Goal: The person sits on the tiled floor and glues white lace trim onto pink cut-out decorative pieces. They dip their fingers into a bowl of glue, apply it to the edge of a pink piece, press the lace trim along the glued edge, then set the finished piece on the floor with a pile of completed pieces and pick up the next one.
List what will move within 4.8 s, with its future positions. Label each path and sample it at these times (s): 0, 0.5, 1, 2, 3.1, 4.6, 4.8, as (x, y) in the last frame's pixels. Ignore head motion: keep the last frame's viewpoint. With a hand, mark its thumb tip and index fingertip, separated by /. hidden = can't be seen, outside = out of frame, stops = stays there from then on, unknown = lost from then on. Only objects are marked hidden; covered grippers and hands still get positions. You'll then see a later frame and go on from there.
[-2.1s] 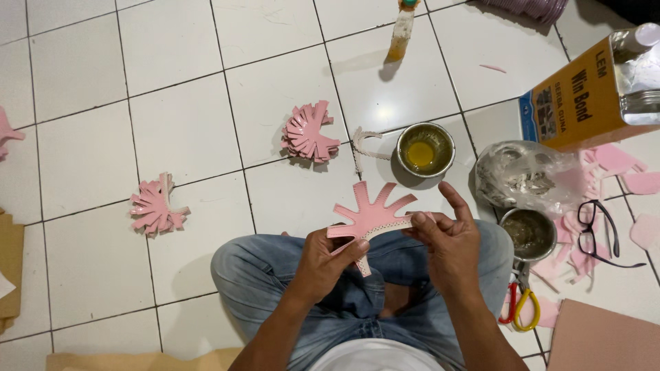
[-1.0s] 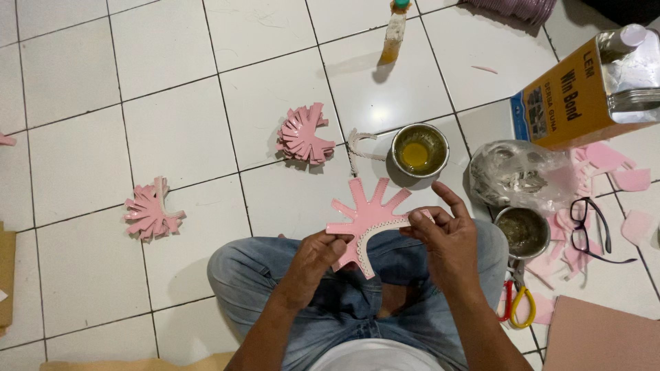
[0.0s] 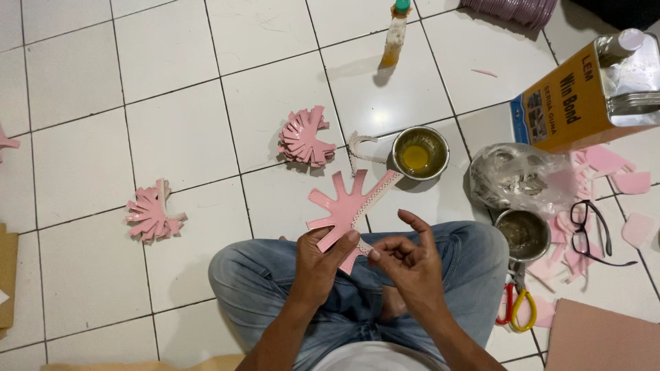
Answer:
pink fringed cut-out piece: (345, 210) (344, 216) (335, 214) (359, 256) (373, 262) (364, 254) (368, 251)
white lace trim strip: (360, 211) (357, 219) (348, 218) (361, 242) (363, 247) (363, 240) (366, 238)
left hand: (354, 235)/(357, 240) (347, 235)/(350, 238) (341, 234)/(345, 236) (343, 242)/(348, 241) (331, 232)/(356, 243) (325, 221)/(343, 226) (356, 245)/(358, 233)
right hand: (376, 253)/(400, 215) (374, 259)/(395, 219) (386, 255)/(398, 215) (396, 245)/(413, 197) (391, 237)/(376, 221) (390, 237)/(403, 204) (390, 237)/(416, 201)

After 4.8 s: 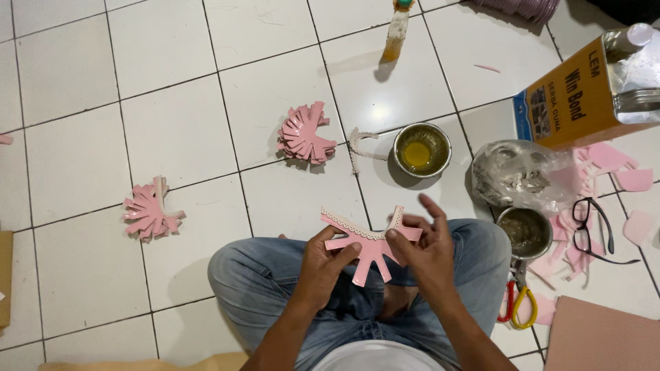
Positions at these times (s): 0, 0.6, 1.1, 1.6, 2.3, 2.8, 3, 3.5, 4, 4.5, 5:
pink fringed cut-out piece: (369, 249) (374, 248) (358, 247) (350, 252) (354, 255) (356, 253) (354, 254) (343, 249) (352, 254) (348, 256) (347, 257)
white lace trim strip: (366, 235) (420, 220) (460, 102) stops
white lace trim strip: hidden hidden hidden hidden (565, 190) (511, 215) (418, 204) (375, 161) (359, 154) stops
left hand: (357, 243)/(359, 231) (362, 243)/(362, 240) (346, 240)/(349, 234) (337, 244)/(336, 236) (341, 245)/(341, 235) (343, 245)/(346, 238) (340, 246)/(343, 242) (329, 241)/(333, 237) (340, 244)/(340, 237) (335, 248)/(335, 241) (334, 249)/(335, 241)
right hand: (392, 235)/(418, 199) (433, 195)/(462, 164) (532, 94)/(562, 61) (535, 189)/(553, 182) (616, 205)/(644, 195) (535, 213)/(575, 178) (435, 193)/(448, 158) (394, 167)/(401, 152) (534, 175)/(551, 168) (555, 177)/(571, 178) (544, 180)/(565, 174)

